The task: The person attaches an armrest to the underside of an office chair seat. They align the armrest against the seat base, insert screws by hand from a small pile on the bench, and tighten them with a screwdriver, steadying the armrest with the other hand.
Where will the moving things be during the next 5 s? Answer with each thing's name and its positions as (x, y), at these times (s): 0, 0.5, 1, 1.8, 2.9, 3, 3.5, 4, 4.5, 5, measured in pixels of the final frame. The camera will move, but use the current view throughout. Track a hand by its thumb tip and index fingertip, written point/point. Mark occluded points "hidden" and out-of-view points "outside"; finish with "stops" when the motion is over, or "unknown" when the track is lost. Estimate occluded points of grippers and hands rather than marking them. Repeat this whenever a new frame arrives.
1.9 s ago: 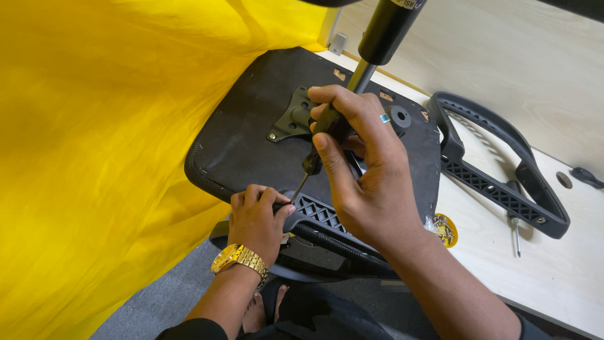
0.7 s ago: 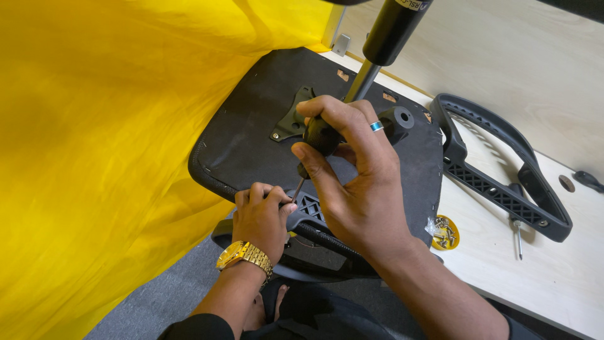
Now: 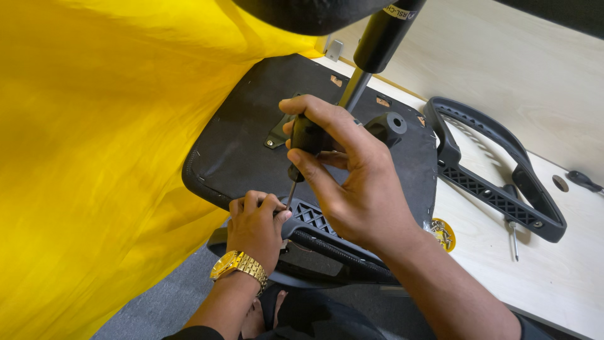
black-handled screwdriver: (303, 153) (294, 154) (299, 156) (316, 148) (315, 152) (313, 158) (319, 158) (327, 152) (388, 176) (412, 228)
left hand: (289, 214)/(283, 210) (289, 214)/(282, 208) (290, 214)/(284, 210) (289, 213)/(283, 210) (291, 213)/(282, 210) (291, 212)/(283, 209) (289, 212)/(282, 207) (287, 210)/(279, 207) (286, 213)/(279, 210) (307, 222)/(276, 203)
right hand: (293, 161)/(287, 108) (277, 166)/(272, 118) (285, 163)/(282, 112) (320, 156)/(316, 109) (299, 161)/(307, 112) (298, 166)/(302, 122) (308, 170)/(317, 116) (321, 151)/(344, 110) (412, 161)/(441, 141) (436, 198)/(434, 196)

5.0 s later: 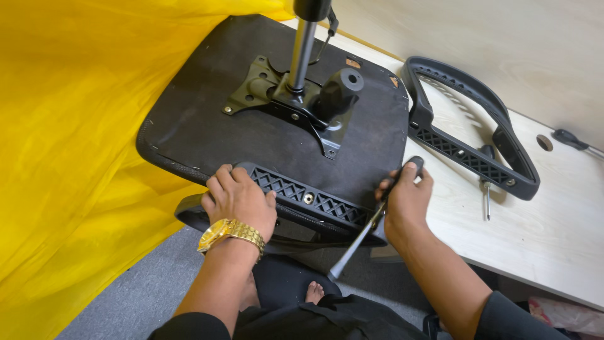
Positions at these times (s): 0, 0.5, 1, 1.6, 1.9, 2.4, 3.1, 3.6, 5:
black-handled screwdriver: (387, 198) (404, 193) (409, 192) (404, 191) (404, 191) (406, 192) (410, 180) (378, 184) (362, 185)
black plastic armrest: (286, 210) (282, 206) (277, 203) (276, 206) (276, 205) (276, 205) (275, 202) (281, 204) (287, 197)
metal screw: hidden hidden hidden hidden hidden hidden (382, 196) (356, 195) (331, 187)
left hand: (272, 193)/(239, 174) (348, 217)/(327, 184) (332, 195)/(323, 187) (330, 197)/(322, 186) (329, 198)/(321, 187) (332, 198)/(322, 187) (330, 198)/(320, 186) (321, 192)/(319, 191) (300, 208)/(297, 206)
right hand: (409, 165)/(412, 165) (380, 186)/(381, 190) (402, 203)/(407, 200) (395, 200)/(401, 201) (394, 202)/(399, 199) (394, 204)/(399, 202) (398, 197)/(403, 197) (366, 200)/(369, 203) (339, 192)/(345, 195)

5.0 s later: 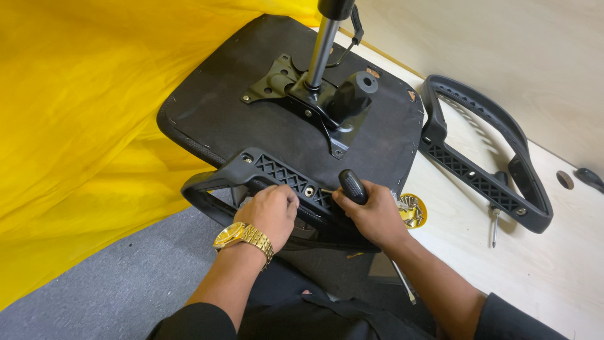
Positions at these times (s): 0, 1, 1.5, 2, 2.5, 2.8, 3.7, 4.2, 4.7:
black-handled screwdriver: (359, 194) (329, 185) (324, 187) (322, 189) (325, 190) (330, 190) (333, 194) (335, 193) (330, 195)
black plastic armrest: (283, 194) (292, 204) (294, 208) (298, 213) (293, 211) (293, 210) (296, 209) (301, 209) (305, 212)
left hand: (294, 206)/(292, 204) (290, 202)/(311, 198) (301, 201)/(306, 203) (302, 202)/(305, 202) (302, 198)/(308, 195) (301, 196)/(309, 190) (303, 204)/(309, 193) (302, 204)/(307, 196) (301, 206)/(307, 205)
right hand: (334, 196)/(341, 201) (318, 195)/(329, 190) (319, 201)/(323, 195) (324, 207)/(327, 200) (311, 201)/(324, 198) (316, 200)/(332, 197) (320, 204)/(322, 189) (323, 206)/(322, 197) (321, 206)/(326, 191)

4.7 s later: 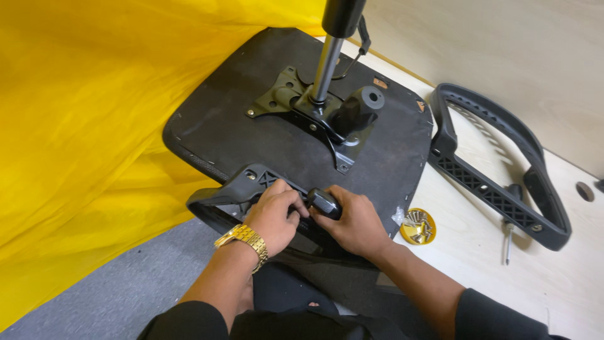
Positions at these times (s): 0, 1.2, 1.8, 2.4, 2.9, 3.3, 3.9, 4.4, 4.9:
black plastic armrest: (300, 221) (298, 218) (296, 219) (295, 219) (289, 217) (287, 219) (294, 221) (295, 224) (296, 225)
left hand: (297, 215)/(303, 214) (291, 214)/(299, 213) (286, 218)/(298, 214) (289, 218)/(296, 216) (289, 192)/(291, 193) (296, 188)/(273, 150) (299, 189)/(276, 154) (302, 184)/(276, 153) (304, 186)/(277, 152)
right hand: (316, 215)/(322, 200) (318, 214)/(320, 202) (313, 215)/(318, 202) (316, 216)/(317, 200) (315, 220)/(316, 204) (313, 218)/(314, 212) (312, 214)/(315, 201) (317, 219)/(319, 211) (317, 217)/(318, 207)

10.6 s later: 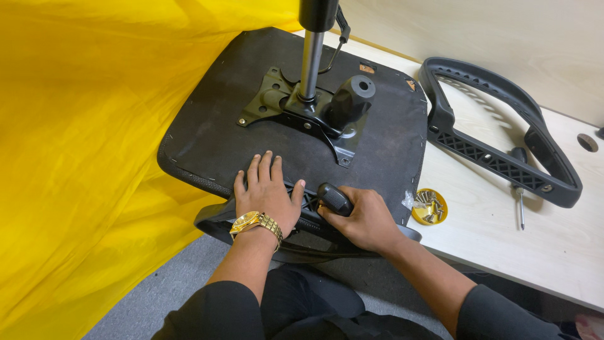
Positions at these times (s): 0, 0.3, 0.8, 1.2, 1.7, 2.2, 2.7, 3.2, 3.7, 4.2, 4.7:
left hand: (302, 183)/(275, 156) (302, 183)/(275, 156) (302, 184)/(276, 156) (302, 184)/(276, 157) (302, 183)/(277, 156) (301, 184)/(276, 156) (301, 184)/(276, 157) (301, 183)/(276, 156) (301, 184)/(288, 166) (297, 188)/(295, 180) (298, 188)/(296, 182)

